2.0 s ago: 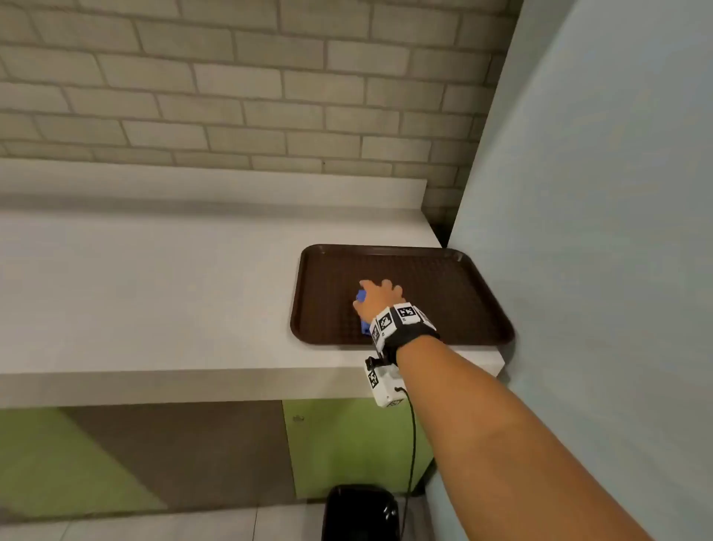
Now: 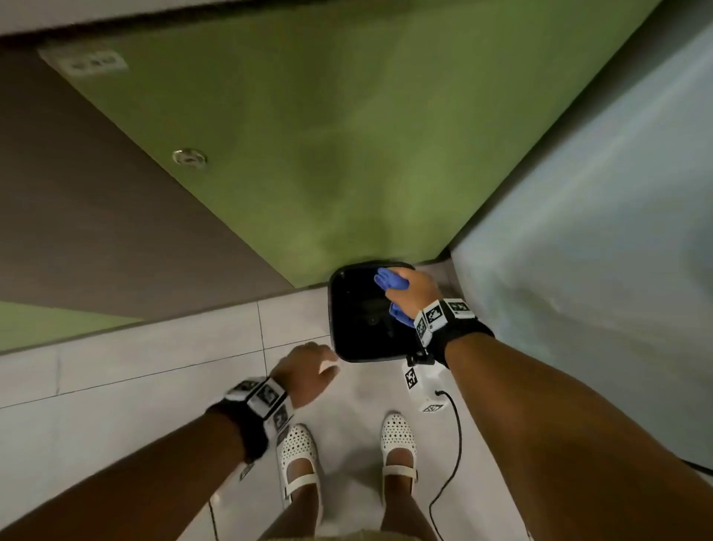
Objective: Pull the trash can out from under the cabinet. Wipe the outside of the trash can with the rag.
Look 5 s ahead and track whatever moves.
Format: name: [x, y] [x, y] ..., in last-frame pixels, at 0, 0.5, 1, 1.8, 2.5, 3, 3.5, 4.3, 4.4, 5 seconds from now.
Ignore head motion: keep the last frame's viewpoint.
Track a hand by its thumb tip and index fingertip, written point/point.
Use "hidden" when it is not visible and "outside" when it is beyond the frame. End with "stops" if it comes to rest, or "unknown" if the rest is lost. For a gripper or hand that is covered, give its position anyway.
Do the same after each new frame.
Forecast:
blue rag: [393, 292] [430, 290] [446, 305] [393, 321] [359, 327] [357, 331] [382, 328] [391, 318] [411, 316] [380, 315]
black plastic trash can: [370, 312] [380, 304] [373, 302] [377, 316] [367, 325] [366, 329] [366, 329] [362, 329] stops
left hand: [337, 366]/[336, 356] [433, 334]/[420, 330] [422, 310]/[411, 311] [350, 308]/[344, 309] [334, 312]/[351, 330] [331, 312]/[350, 335] [328, 309]/[340, 330] stops
right hand: [393, 291]/[384, 273] [428, 290]/[426, 272] [441, 305]/[438, 292] [391, 325]/[395, 300] [342, 338]/[349, 313] [341, 345]/[345, 320] [367, 339]/[375, 317] [379, 328]/[381, 311] [400, 322]/[406, 302] [368, 325]/[372, 305]

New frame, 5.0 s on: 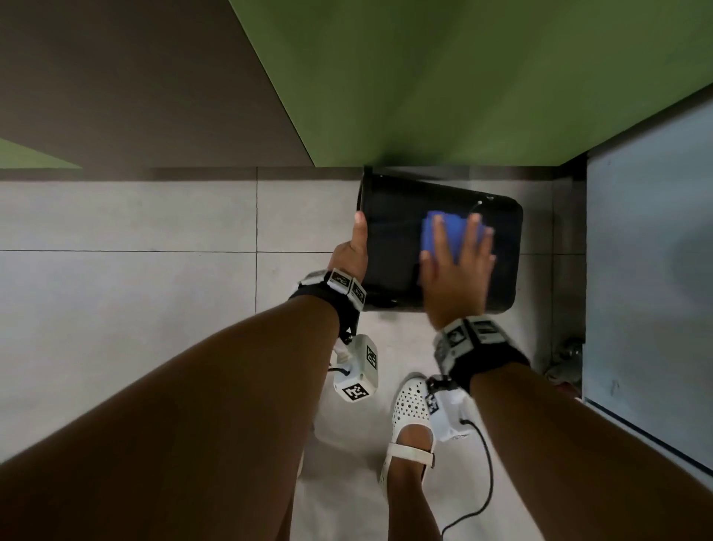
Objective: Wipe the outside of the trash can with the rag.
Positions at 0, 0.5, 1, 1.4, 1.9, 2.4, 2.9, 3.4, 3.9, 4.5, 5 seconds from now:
blue rag: [451, 238] [402, 229] [393, 193] [403, 199] [457, 193] [485, 191] [409, 195] [504, 195] [501, 212] [404, 193] [429, 217]
black plastic trash can: [439, 243] [439, 242] [438, 239] [438, 238] [432, 236] [430, 236] [433, 236] [435, 237] [428, 247] [453, 251] [447, 262]
left hand: [361, 207]/[373, 250] [364, 210]/[379, 250] [363, 211]/[376, 252] [364, 211]/[380, 250] [364, 208]/[374, 256] [361, 210]/[370, 255] [362, 211]/[373, 257] [372, 209]/[390, 236] [360, 152]/[368, 186] [380, 192]/[396, 217] [392, 201]/[401, 239]
right hand: [426, 250]/[441, 218] [377, 246]/[383, 210] [382, 193]/[387, 180] [382, 198]/[390, 175] [434, 188]/[450, 165] [474, 189]/[484, 174] [396, 196]/[399, 175] [495, 192]/[515, 173] [493, 208]/[522, 187] [410, 180]/[415, 165] [436, 205]/[445, 188]

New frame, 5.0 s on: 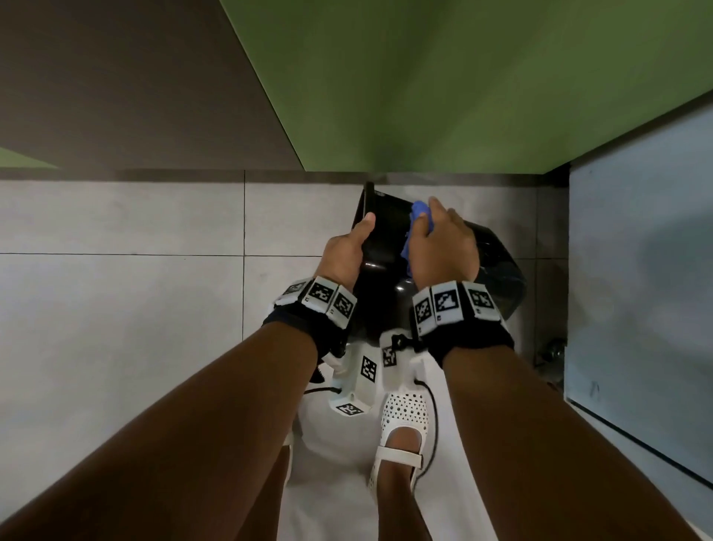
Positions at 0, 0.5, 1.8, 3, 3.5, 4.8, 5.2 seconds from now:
blue rag: [419, 224] [391, 253] [467, 240] [378, 294] [398, 224] [480, 252] [476, 252]
black plastic trash can: [437, 270] [432, 265] [429, 269] [422, 280] [421, 273] [421, 274] [418, 281]
left hand: [383, 209]/[391, 247] [366, 202]/[376, 244] [355, 242]/[371, 273] [348, 253]/[369, 294] [347, 253]/[361, 288] [344, 256]/[359, 289] [370, 176]/[367, 209]
right hand: [426, 213]/[434, 196] [377, 261]/[384, 235] [455, 248]/[467, 219] [352, 311]/[364, 280] [385, 241]/[392, 200] [461, 257]/[482, 229] [464, 259]/[480, 234]

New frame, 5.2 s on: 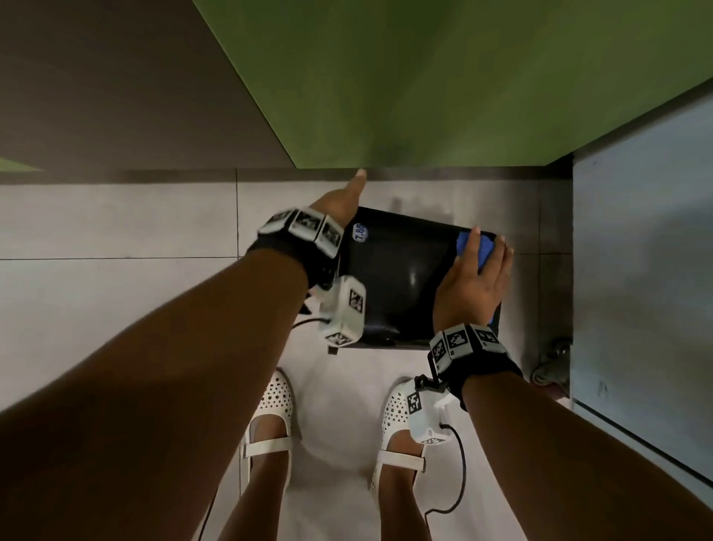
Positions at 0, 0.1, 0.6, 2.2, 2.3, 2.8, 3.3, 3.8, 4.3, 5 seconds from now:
blue rag: [475, 250] [462, 249] [393, 246] [429, 284] [385, 276] [372, 253] [488, 242] [393, 260] [407, 273] [364, 278]
black plastic trash can: [414, 281] [415, 281] [428, 289] [416, 270] [417, 272] [415, 270] [418, 268] [417, 270] [416, 275] [406, 291]
left hand: [362, 173]/[361, 207] [358, 176]/[355, 204] [364, 201]/[366, 222] [349, 219]/[351, 228] [350, 217]/[352, 231] [346, 223]/[363, 243] [341, 233]/[349, 240] [338, 239]/[349, 245] [336, 246]/[347, 253] [327, 280]/[348, 285]

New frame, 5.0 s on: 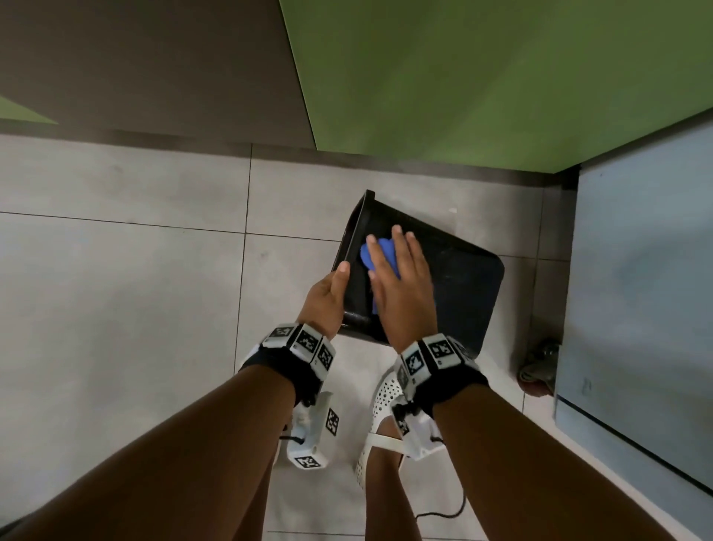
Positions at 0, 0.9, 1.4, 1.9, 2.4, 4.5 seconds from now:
blue rag: [380, 261] [393, 229] [384, 213] [475, 243] [405, 239] [416, 227]
black plastic trash can: [419, 278] [429, 275] [427, 277] [423, 277] [427, 277] [449, 243]
left hand: [345, 260]/[362, 268] [366, 206]/[377, 219] [359, 210]/[378, 232] [362, 208]/[375, 234] [361, 211]/[376, 238] [382, 198]/[398, 215]
right hand: [372, 271]/[370, 238] [382, 233]/[387, 212] [378, 215]/[379, 198] [481, 237]/[482, 227] [393, 252]/[401, 225] [409, 232]/[418, 207]

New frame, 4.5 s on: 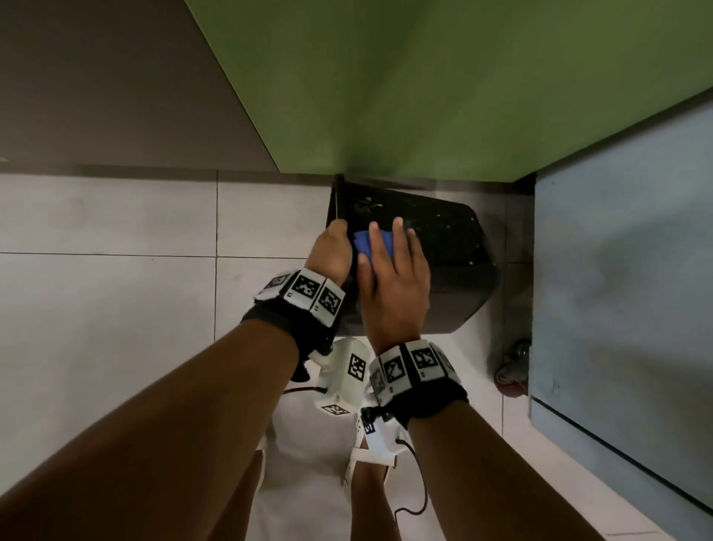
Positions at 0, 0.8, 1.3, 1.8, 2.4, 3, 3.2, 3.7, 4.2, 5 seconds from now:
blue rag: [377, 247] [399, 260] [427, 275] [417, 276] [406, 266] [405, 262] [437, 256] [357, 251] [359, 242] [363, 246]
black plastic trash can: [411, 259] [408, 268] [410, 262] [409, 261] [408, 263] [406, 263] [403, 265] [401, 262] [399, 263] [401, 274]
left hand: [342, 219]/[360, 234] [333, 224]/[350, 250] [337, 219]/[357, 247] [337, 216]/[347, 232] [336, 219]/[350, 239] [335, 223]/[350, 240] [335, 231]/[348, 246] [330, 229]/[350, 243] [330, 228]/[349, 243] [331, 243]/[346, 247]
right hand: [369, 252]/[378, 226] [388, 265]/[389, 249] [413, 277]/[416, 257] [404, 280]/[409, 257] [394, 272]/[396, 257] [399, 272]/[400, 251] [430, 253]/[436, 237] [348, 270]/[344, 252] [345, 254]/[349, 231] [355, 260]/[357, 234]

